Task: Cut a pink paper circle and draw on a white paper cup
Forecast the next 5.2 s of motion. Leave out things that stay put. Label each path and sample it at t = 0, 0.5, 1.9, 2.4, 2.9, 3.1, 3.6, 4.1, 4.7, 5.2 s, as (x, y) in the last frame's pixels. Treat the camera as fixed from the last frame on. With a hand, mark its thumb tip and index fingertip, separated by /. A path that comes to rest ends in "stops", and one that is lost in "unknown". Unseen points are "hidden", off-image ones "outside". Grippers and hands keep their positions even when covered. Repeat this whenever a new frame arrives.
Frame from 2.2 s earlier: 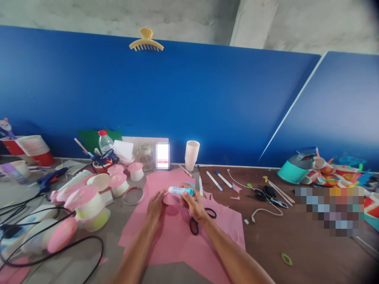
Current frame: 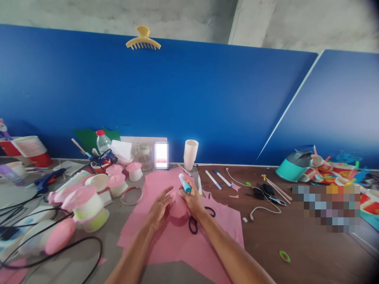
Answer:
blue and white glue stick: (185, 184) (185, 184) (185, 184) (182, 185) (182, 185) (182, 187) (183, 187) (185, 187) (185, 186) (200, 185)
pink paper circle: (177, 204) (179, 205) (169, 194) (168, 192) (151, 183) (158, 183) stops
left hand: (176, 193)/(174, 186) (181, 200)/(176, 187) (166, 192)/(159, 186) (167, 191)/(160, 189) (165, 189)/(160, 185) (166, 198)/(167, 199) (167, 211)/(169, 202) (167, 211)/(169, 201) (153, 196)/(158, 192) (162, 206)/(168, 201)
right hand: (180, 191)/(181, 178) (180, 191)/(182, 178) (180, 190)/(181, 178) (178, 190)/(177, 180) (179, 190)/(178, 180) (179, 191)/(177, 182) (179, 191)/(179, 182) (180, 189)/(180, 183) (180, 187)/(181, 181) (195, 186)/(195, 179)

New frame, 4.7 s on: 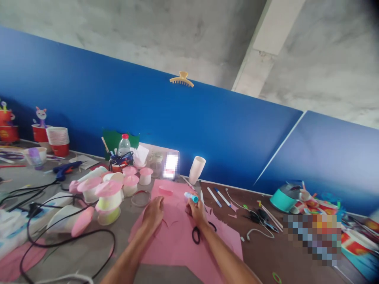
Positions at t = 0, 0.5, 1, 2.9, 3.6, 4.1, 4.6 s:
blue and white glue stick: (191, 197) (206, 198) hidden (194, 207) (180, 209) (182, 214) (182, 214)
left hand: (160, 202)/(164, 200) (168, 213)/(172, 209) (170, 217)/(173, 211) (172, 217)/(176, 208) (179, 203)/(181, 205) (183, 210)/(183, 210) (182, 209)/(182, 208)
right hand: (188, 197)/(188, 192) (203, 197)/(202, 193) unknown

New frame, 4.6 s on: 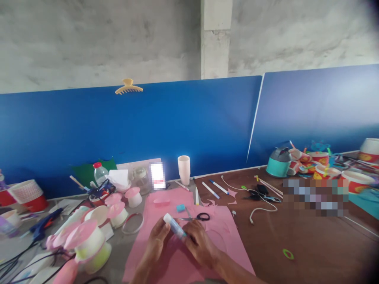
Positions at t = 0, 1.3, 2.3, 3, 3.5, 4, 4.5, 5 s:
left hand: (171, 223)/(174, 221) (175, 223)/(178, 222) (175, 223)/(178, 221) (176, 224)/(178, 222) (178, 226)/(178, 223) stops
right hand: (183, 237)/(184, 240) (183, 243)/(183, 236) (186, 243)/(180, 238) (189, 244)/(185, 236) stops

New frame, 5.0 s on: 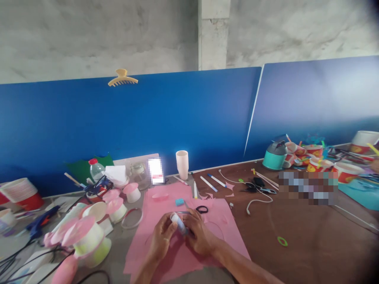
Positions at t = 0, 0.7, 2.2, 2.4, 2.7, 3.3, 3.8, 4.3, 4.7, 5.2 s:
blue and white glue stick: (179, 223) (165, 220) (159, 214) (164, 214) (166, 216) (167, 218) (169, 219) stops
left hand: (178, 220)/(178, 217) (167, 212)/(167, 213) (162, 210)/(166, 211) (168, 215)/(170, 211) (173, 220)/(172, 209) stops

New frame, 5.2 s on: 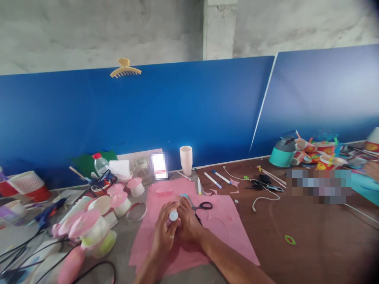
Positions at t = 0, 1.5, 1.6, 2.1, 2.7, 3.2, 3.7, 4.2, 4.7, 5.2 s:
blue and white glue stick: (174, 215) (166, 207) (167, 209) (173, 209) (173, 210) (170, 197) stops
blue glue stick cap: (184, 196) (179, 200) (180, 202) (176, 205) (177, 207) (178, 195) stops
white pen: (199, 186) (199, 186) (199, 186) (199, 186) (199, 186) (199, 186) (199, 186) (199, 186) (196, 183) (189, 193)
left hand: (178, 216)/(178, 206) (165, 212)/(166, 204) (166, 214)/(168, 205) (169, 219)/(170, 204) (166, 222)/(171, 204) (150, 216)/(149, 207) (166, 211)/(167, 203) (173, 214)/(176, 215) (173, 218)/(175, 213) (173, 219)/(177, 215)
right hand: (174, 221)/(167, 211) (181, 203)/(175, 197) (179, 205)/(175, 203) (176, 206)/(172, 208) (176, 211)/(172, 206) (181, 208)/(177, 199) (183, 204)/(181, 197) (191, 198)/(191, 189) (197, 194)/(195, 190) (199, 184)/(202, 192)

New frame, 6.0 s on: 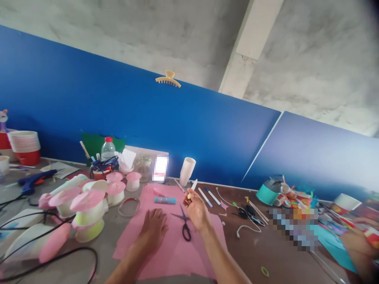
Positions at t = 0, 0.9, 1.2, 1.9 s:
white pen: (192, 189) (184, 155) (185, 156) (202, 157)
left hand: (163, 225)/(167, 220) (161, 226)/(167, 220) (161, 225)/(167, 219) (170, 220)/(168, 204)
right hand: (189, 195)/(185, 192) (189, 161)/(185, 161) (190, 162)/(187, 164) (197, 169)/(193, 173)

